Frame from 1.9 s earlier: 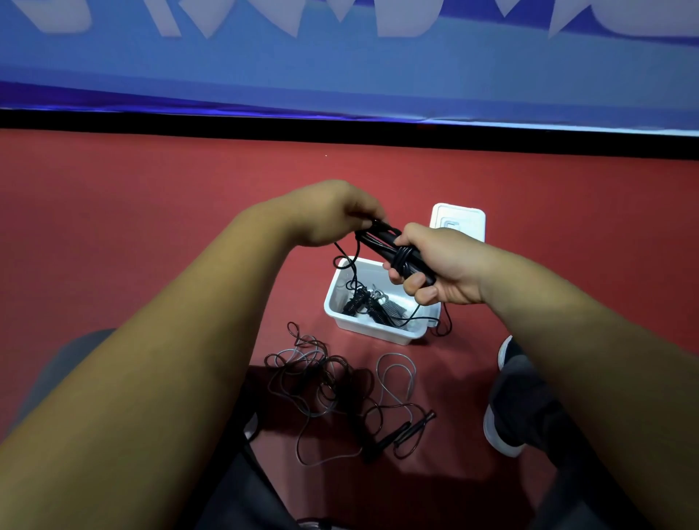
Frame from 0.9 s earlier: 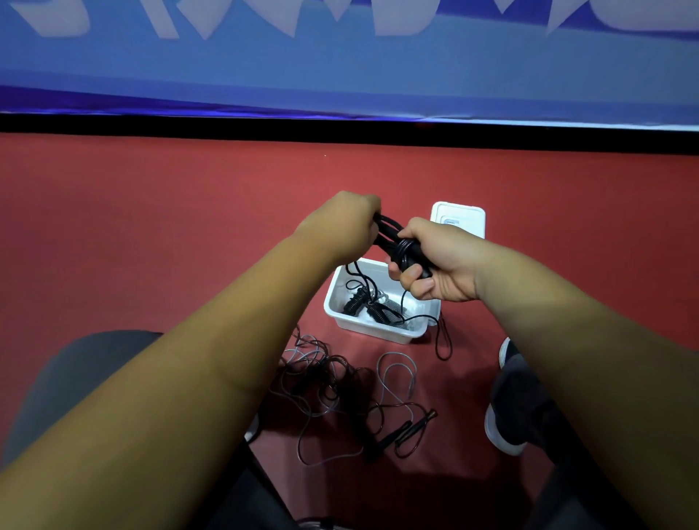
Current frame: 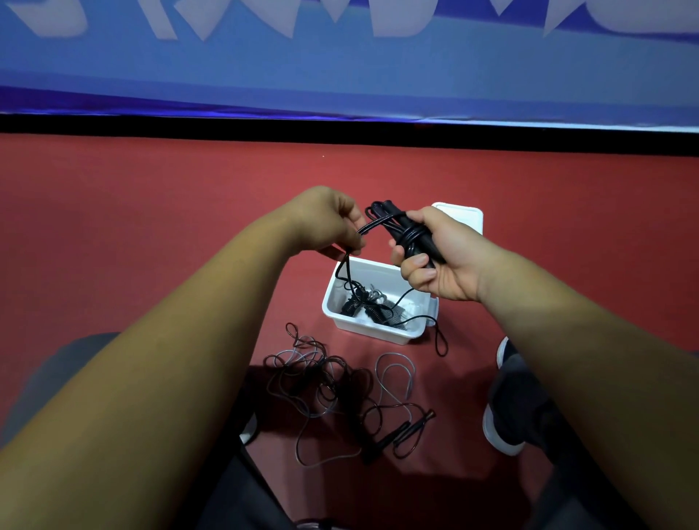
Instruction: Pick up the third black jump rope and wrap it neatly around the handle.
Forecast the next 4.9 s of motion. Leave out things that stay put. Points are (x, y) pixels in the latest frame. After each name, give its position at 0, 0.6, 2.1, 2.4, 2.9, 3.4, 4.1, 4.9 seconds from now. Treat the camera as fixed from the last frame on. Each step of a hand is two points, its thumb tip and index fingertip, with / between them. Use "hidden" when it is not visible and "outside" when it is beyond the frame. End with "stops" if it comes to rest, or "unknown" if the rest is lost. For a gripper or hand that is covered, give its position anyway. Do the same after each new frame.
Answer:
black jump rope: (408, 235) (420, 227) hidden outside (456, 122) (445, 151) (414, 175) (384, 270)
left hand: (356, 246)/(358, 235) (385, 222)/(381, 214) unknown
right hand: (403, 220)/(395, 245) (428, 192)/(404, 233) unknown

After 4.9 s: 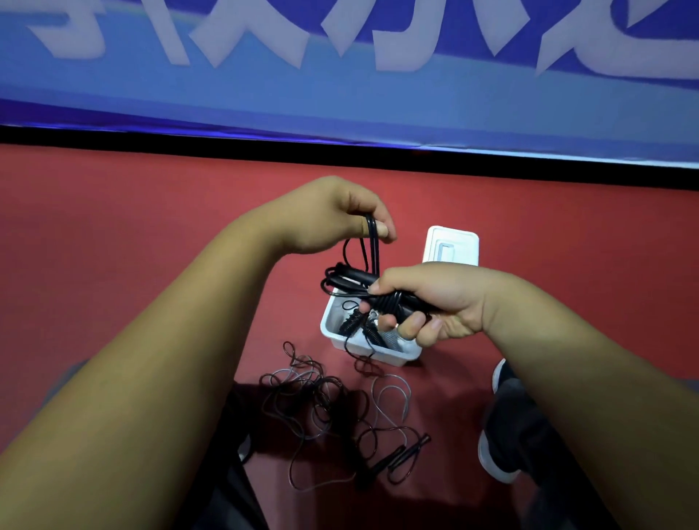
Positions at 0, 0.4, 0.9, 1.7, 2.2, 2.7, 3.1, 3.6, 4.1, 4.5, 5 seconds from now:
black jump rope: (384, 297) (410, 247) (422, 230) (445, 203) (429, 209) (393, 286) (401, 265) (405, 231) (418, 205) (404, 223) (399, 292)
left hand: (381, 231)/(389, 233) (369, 223)/(388, 221) (371, 235)/(369, 226) (391, 223)/(387, 222) (373, 242)/(384, 234) (372, 242)/(379, 236) (362, 230)/(384, 226) (368, 228)/(361, 233) (362, 225)/(378, 216) (365, 237)/(351, 239) (364, 252)/(372, 246)
right hand: (372, 296)/(366, 310) (399, 239)/(402, 251) (418, 195)/(408, 238) (447, 167)/(435, 211) (423, 185)/(416, 224) (372, 266)/(359, 290) (395, 229)/(383, 272) (404, 202)/(385, 230) (412, 166)/(396, 205) (392, 197)/(383, 237) (371, 278)/(350, 311)

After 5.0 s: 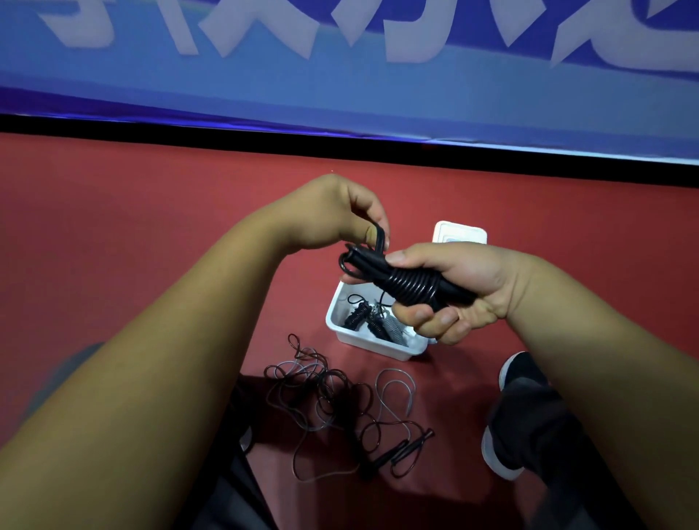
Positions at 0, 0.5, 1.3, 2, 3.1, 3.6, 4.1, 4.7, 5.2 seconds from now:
black jump rope: (410, 283) (403, 266) (432, 228) (427, 223) (409, 269) (421, 243) (420, 238) (415, 243) (406, 256)
left hand: (373, 243)/(382, 236) (376, 234)/(385, 225) (385, 219)/(379, 222) (376, 235)/(386, 233) (370, 248)/(381, 228) (391, 221)/(390, 230) (380, 235)/(380, 227) (377, 236)/(368, 235) (391, 198)/(392, 220)
right hand: (382, 267)/(358, 302) (388, 238)/(386, 274) (426, 199)/(406, 224) (420, 195)/(398, 230) (398, 237)/(393, 258) (428, 196)/(402, 237) (411, 202)/(397, 233) (402, 201)/(385, 240) (397, 207)/(378, 256)

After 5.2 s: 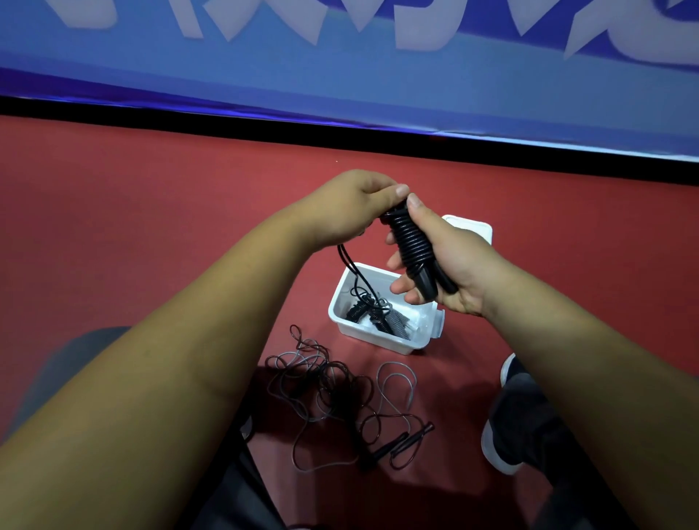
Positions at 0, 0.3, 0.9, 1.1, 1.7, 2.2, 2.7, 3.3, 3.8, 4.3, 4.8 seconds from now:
black jump rope: (415, 247) (419, 239) (419, 249) (418, 242) (428, 234) (424, 238) (414, 281) (414, 280) (416, 259) (421, 250) (428, 244)
left hand: (402, 187)/(401, 211) (400, 185)/(402, 202) (399, 197)/(394, 213) (400, 191)/(401, 210) (391, 207)/(388, 223) (367, 247)/(378, 243) (373, 246)/(389, 248) (382, 231)/(402, 221) (369, 237)/(377, 226) (398, 239)/(369, 233) (388, 230)/(391, 238)
right hand: (408, 196)/(386, 247) (415, 188)/(388, 238) (406, 201)/(389, 243) (409, 195)/(390, 241) (418, 188)/(401, 232) (417, 190)/(394, 240) (385, 245)/(350, 273) (385, 248)/(385, 270) (411, 214)/(400, 240) (424, 202)/(408, 228) (424, 197)/(409, 233)

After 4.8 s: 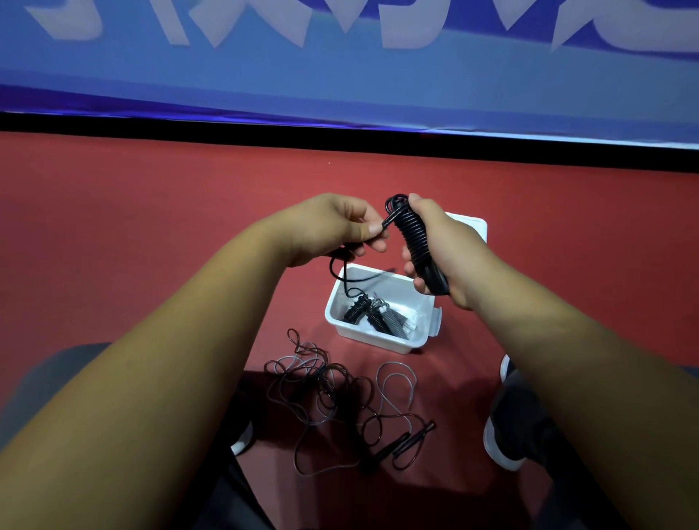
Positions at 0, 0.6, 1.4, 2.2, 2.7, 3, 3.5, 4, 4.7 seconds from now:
black jump rope: (417, 243) (421, 234) (400, 283) (400, 289) (406, 254) (417, 239) (419, 238) (397, 260) (386, 303)
left hand: (376, 230)/(380, 237) (378, 223)/(368, 249) (354, 249)/(370, 253) (372, 235)/(387, 234) (366, 255)/(364, 231) (373, 220)/(373, 233) (366, 228)/(378, 230) (351, 259)/(354, 260) (360, 252)/(369, 247)
right hand: (411, 195)/(398, 232) (407, 192)/(393, 232) (368, 248)/(341, 297) (360, 260)/(367, 274) (377, 218)/(380, 232) (413, 191)/(397, 228) (420, 198)/(392, 231) (382, 221)/(358, 269) (348, 275)/(350, 309)

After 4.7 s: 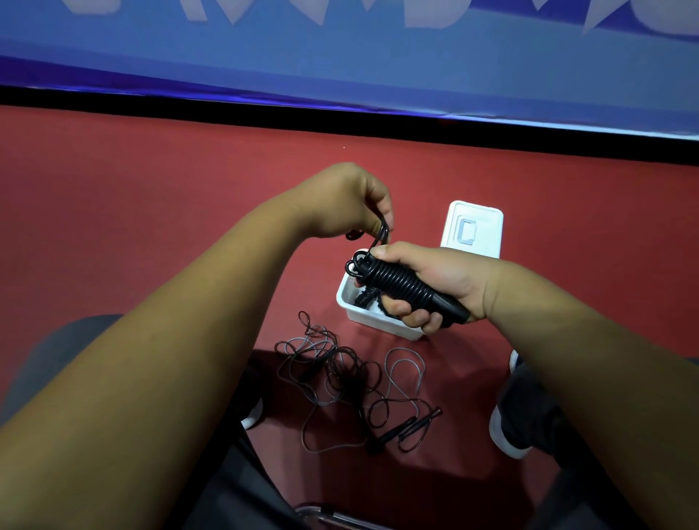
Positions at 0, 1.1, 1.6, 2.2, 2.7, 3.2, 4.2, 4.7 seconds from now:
black jump rope: (403, 285) (435, 237) (447, 230) (411, 281) (402, 276) (409, 257) (417, 241) (409, 251)
left hand: (379, 234)/(389, 228) (370, 260)/(371, 254) (365, 288)/(375, 281) (368, 242)/(382, 241) (381, 224)/(392, 218) (372, 221)/(381, 211) (377, 205)/(383, 190) (388, 208)/(390, 197)
right hand: (367, 255)/(366, 290) (422, 195)/(410, 237) (438, 193)/(430, 227) (379, 251)/(347, 294) (380, 244)/(379, 275) (413, 196)/(386, 248) (419, 205)/(398, 234) (409, 213)/(387, 242)

